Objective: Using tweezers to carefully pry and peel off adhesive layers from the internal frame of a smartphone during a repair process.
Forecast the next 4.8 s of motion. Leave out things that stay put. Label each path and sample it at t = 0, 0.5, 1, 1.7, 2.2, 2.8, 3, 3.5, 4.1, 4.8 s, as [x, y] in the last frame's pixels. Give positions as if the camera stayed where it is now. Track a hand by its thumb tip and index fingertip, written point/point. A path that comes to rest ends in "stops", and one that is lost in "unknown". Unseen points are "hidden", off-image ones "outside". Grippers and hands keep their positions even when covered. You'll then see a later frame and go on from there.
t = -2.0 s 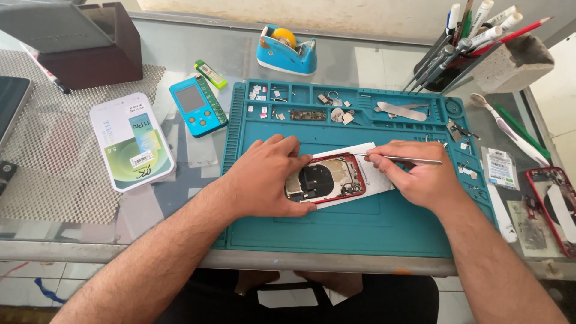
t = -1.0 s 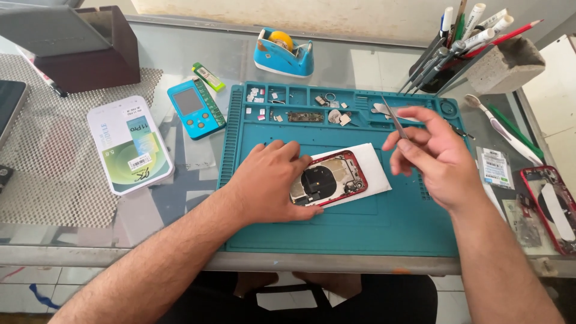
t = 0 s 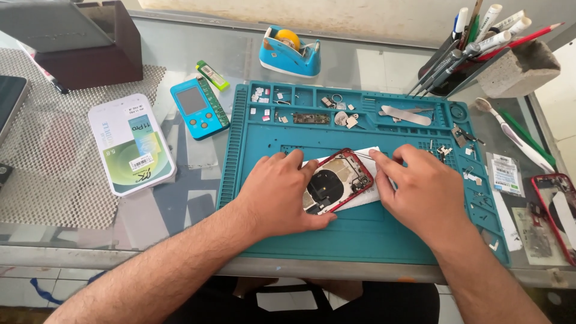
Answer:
left hand: [332, 217]/[313, 164] [331, 218]/[314, 166] [330, 217]/[314, 165] [325, 217]/[316, 164] [322, 217]/[319, 165] [321, 218]/[318, 166] stops

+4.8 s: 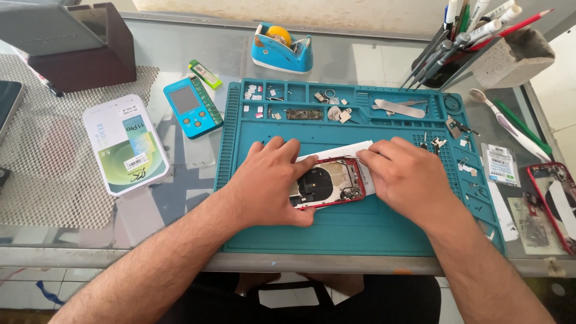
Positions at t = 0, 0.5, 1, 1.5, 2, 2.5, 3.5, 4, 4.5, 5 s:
metal tweezers: [371, 160] [372, 163] [374, 171] [368, 178] [364, 179] [384, 155] [384, 160] stops
left hand: [312, 215]/[313, 162] [313, 214]/[314, 162] [316, 215]/[315, 161] [327, 183]/[327, 157] [329, 176]/[325, 173] [277, 133]/[277, 129] [263, 137]/[271, 137] [317, 225]/[311, 160] [306, 214]/[307, 165] [306, 213]/[308, 163]
right hand: [367, 160]/[362, 158] [369, 163]/[360, 162] [358, 162]/[352, 159] [349, 172]/[341, 166] [347, 173]/[337, 170] [373, 149]/[370, 147] [370, 154]/[368, 151] [373, 158]/[370, 154] [371, 159]/[366, 157] [374, 155]/[368, 154]

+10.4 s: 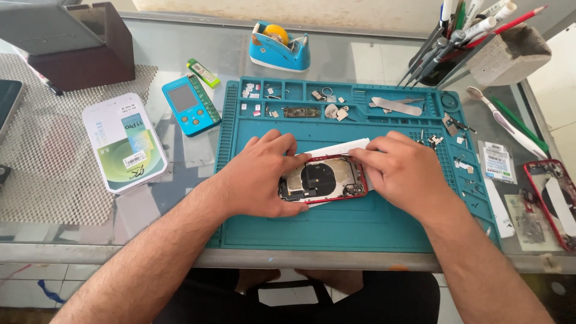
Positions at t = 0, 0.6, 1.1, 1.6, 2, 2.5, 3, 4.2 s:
metal tweezers: [366, 159] [362, 159] [362, 157] [362, 159] [362, 158] [360, 163] [357, 174] [375, 154]
left hand: [304, 210]/[307, 161] [304, 210]/[307, 160] [305, 210]/[308, 160] [305, 209]/[308, 160] [305, 209]/[308, 160] [305, 209]/[308, 161] [323, 181]/[324, 159] [276, 142]/[274, 139]
right hand: [362, 156]/[354, 156] [360, 156]/[350, 157] [360, 158]/[348, 158] [352, 159]/[349, 158] [352, 159]/[349, 158] [352, 159]/[343, 160] [341, 167]/[330, 166] [361, 148]/[357, 144]

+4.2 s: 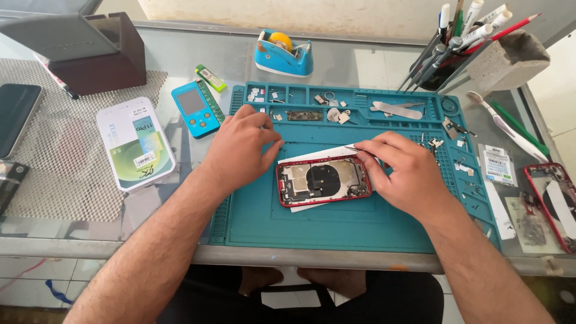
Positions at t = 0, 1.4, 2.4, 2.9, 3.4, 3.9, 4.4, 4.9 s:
metal tweezers: [374, 156] [374, 160] [370, 161] [378, 159] [372, 169] [376, 161] stops
left hand: [279, 144]/[278, 141] [300, 214]/[298, 161] [299, 212]/[299, 161] [299, 211]/[299, 161] [320, 186]/[319, 157] [298, 150]/[304, 150] [307, 216]/[305, 154] [303, 213]/[301, 164]
right hand: [361, 150]/[357, 146] [370, 159]/[365, 158] [366, 158]/[359, 158] [374, 153]/[366, 155] [356, 167]/[347, 164] [361, 156]/[355, 153] [374, 157]/[373, 155] [374, 159]/[368, 155]

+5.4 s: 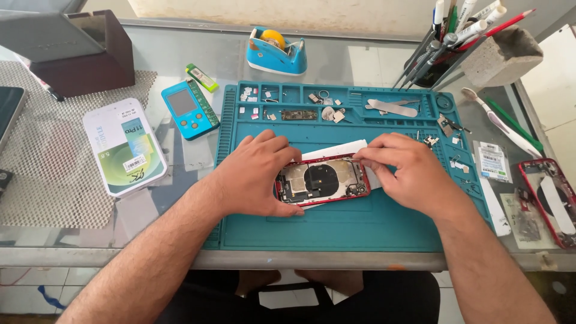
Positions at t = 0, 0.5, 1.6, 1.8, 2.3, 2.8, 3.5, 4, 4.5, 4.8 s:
metal tweezers: [373, 162] [353, 178] [369, 155] [371, 155] [361, 151] [329, 152] [331, 159] [330, 160] [330, 158] [319, 158]
left hand: [301, 215]/[297, 163] [321, 182]/[325, 167] [271, 148]/[268, 145] [270, 155]/[274, 143] [292, 220]/[282, 164] [287, 208]/[284, 155] [290, 209]/[284, 160] stops
right hand: [364, 156]/[356, 158] [338, 176]/[326, 172] [359, 151]/[354, 145] [360, 149]/[354, 145] [351, 149]/[346, 144] [324, 151]/[317, 150] [329, 161]/[322, 161] [331, 162]/[325, 163] [332, 161]/[323, 162] [322, 160]/[313, 161]

